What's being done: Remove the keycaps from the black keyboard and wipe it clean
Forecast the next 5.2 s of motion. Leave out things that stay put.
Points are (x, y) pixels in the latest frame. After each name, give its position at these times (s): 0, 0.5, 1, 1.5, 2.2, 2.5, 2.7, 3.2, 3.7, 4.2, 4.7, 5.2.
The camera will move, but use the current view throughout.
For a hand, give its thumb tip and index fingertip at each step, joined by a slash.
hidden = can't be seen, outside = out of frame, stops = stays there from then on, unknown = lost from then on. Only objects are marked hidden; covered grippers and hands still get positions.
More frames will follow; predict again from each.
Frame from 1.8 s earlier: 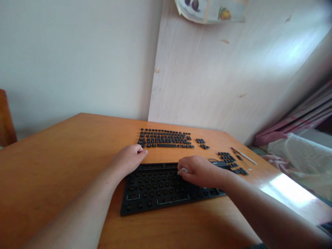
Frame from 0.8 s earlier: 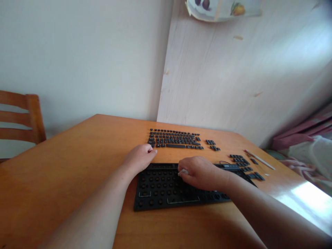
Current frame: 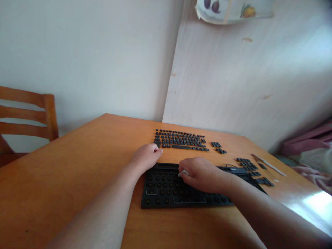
crumpled white cleaning wipe: (184, 173) (174, 172) (174, 173) (166, 172) (157, 172) (155, 172) (154, 172) (151, 172) (178, 171) (199, 170) (198, 167) (198, 165)
left hand: (162, 151)/(157, 157) (162, 151)/(157, 157) (161, 149)/(157, 155) (161, 150)/(157, 156) (158, 148)/(156, 154) (158, 148)/(156, 154) (158, 147)/(156, 153) (154, 143)/(156, 152) (158, 139)/(158, 148) (187, 155)/(183, 164) (190, 163)/(184, 172) (189, 161)/(186, 170)
right hand: (184, 175)/(184, 177) (176, 174)/(176, 177) (176, 175)/(175, 177) (168, 174)/(167, 177) (159, 174)/(160, 177) (157, 173)/(158, 177) (156, 173)/(157, 177) (152, 173)/(154, 177) (171, 166)/(173, 169) (194, 160)/(192, 164) (193, 162)/(189, 162) (194, 166)/(189, 167)

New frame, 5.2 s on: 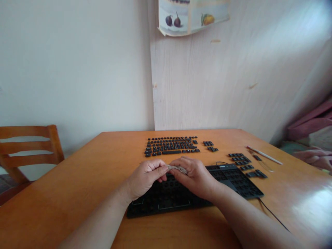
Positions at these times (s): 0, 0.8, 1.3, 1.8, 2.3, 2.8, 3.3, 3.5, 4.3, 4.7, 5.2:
crumpled white cleaning wipe: (178, 169) (180, 167) (192, 157) (202, 162) (200, 164) (212, 173) (207, 180) (205, 181) (204, 179) (200, 178) (192, 180)
left hand: (168, 167)/(168, 176) (169, 170)/(169, 176) (162, 163)/(160, 169) (150, 156)/(148, 161) (149, 156)/(145, 163) (149, 157)/(146, 162) stops
right hand: (173, 172)/(170, 173) (175, 170)/(174, 171) (186, 159)/(188, 163) (200, 167)/(200, 168) (199, 170)/(199, 170) (210, 177)/(210, 177) (210, 180)/(209, 182) (208, 181)/(208, 183) (208, 182)/(205, 182) (203, 182)/(201, 183) (195, 183)/(193, 184)

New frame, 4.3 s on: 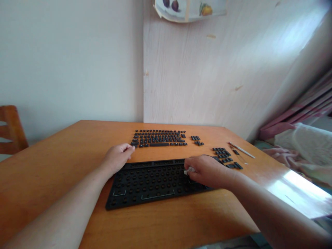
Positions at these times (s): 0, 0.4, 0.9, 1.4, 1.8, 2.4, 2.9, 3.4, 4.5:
crumpled white cleaning wipe: (189, 170) (185, 170) (178, 171) (173, 172) (168, 173) (155, 174) (145, 175) (134, 177) (145, 168)
right hand: (193, 173)/(190, 173) (188, 173)/(185, 174) (180, 174)/(178, 175) (176, 175)/(174, 176) (169, 175)/(168, 177) (156, 177)/(155, 179) (147, 178)/(146, 180) (136, 179)/(136, 181) (135, 165)/(140, 165)

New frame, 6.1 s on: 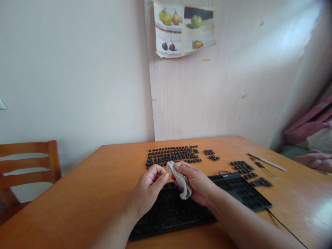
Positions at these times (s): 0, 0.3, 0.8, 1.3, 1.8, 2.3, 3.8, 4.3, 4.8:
crumpled white cleaning wipe: (180, 180) (180, 174) (176, 175) (172, 177) (172, 175) (174, 175) (178, 181) stops
left hand: (168, 174)/(167, 181) (183, 193)/(179, 190) (164, 173)/(163, 178) (163, 171)/(162, 173) (162, 171)/(162, 168) (163, 171)/(165, 167) (168, 176)/(167, 171) (167, 175)/(167, 177) (170, 176)/(170, 175)
right hand: (176, 165)/(176, 171) (181, 159)/(178, 164) (180, 164)/(181, 158) (168, 175)/(169, 176) (166, 184)/(166, 167) (169, 176)/(168, 179) (172, 172)/(175, 177) (170, 174)/(174, 178) (169, 175)/(172, 178)

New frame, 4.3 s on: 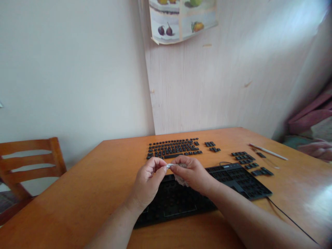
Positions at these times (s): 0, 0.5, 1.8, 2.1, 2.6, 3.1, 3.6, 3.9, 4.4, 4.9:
crumpled white cleaning wipe: (178, 173) (178, 173) (177, 172) (177, 175) (178, 176) (177, 180) (177, 174) (178, 173) (178, 173) (175, 172)
right hand: (169, 166)/(174, 170) (169, 167)/(172, 170) (171, 171)/(173, 174) (172, 169)/(174, 172) (172, 167)/(175, 170) (168, 169)/(170, 173) (168, 172)/(171, 175) (170, 172)/(173, 175) (170, 169)/(173, 174) (169, 177)/(171, 170)

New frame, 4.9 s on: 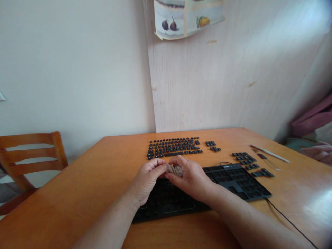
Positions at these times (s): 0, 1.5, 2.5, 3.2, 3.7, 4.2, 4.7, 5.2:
crumpled white cleaning wipe: (175, 170) (183, 179) (183, 168) (196, 171) (219, 184) (215, 186) (206, 189) (207, 190)
left hand: (168, 165)/(169, 169) (170, 166)/(170, 169) (167, 164)/(167, 169) (154, 159)/(152, 164) stops
right hand: (168, 175)/(170, 168) (172, 167)/(174, 170) (175, 166)/(175, 169) (193, 173)/(192, 176) (222, 184)/(219, 186) (218, 188)/(218, 190) (211, 190)/(212, 195) (212, 190)/(213, 194)

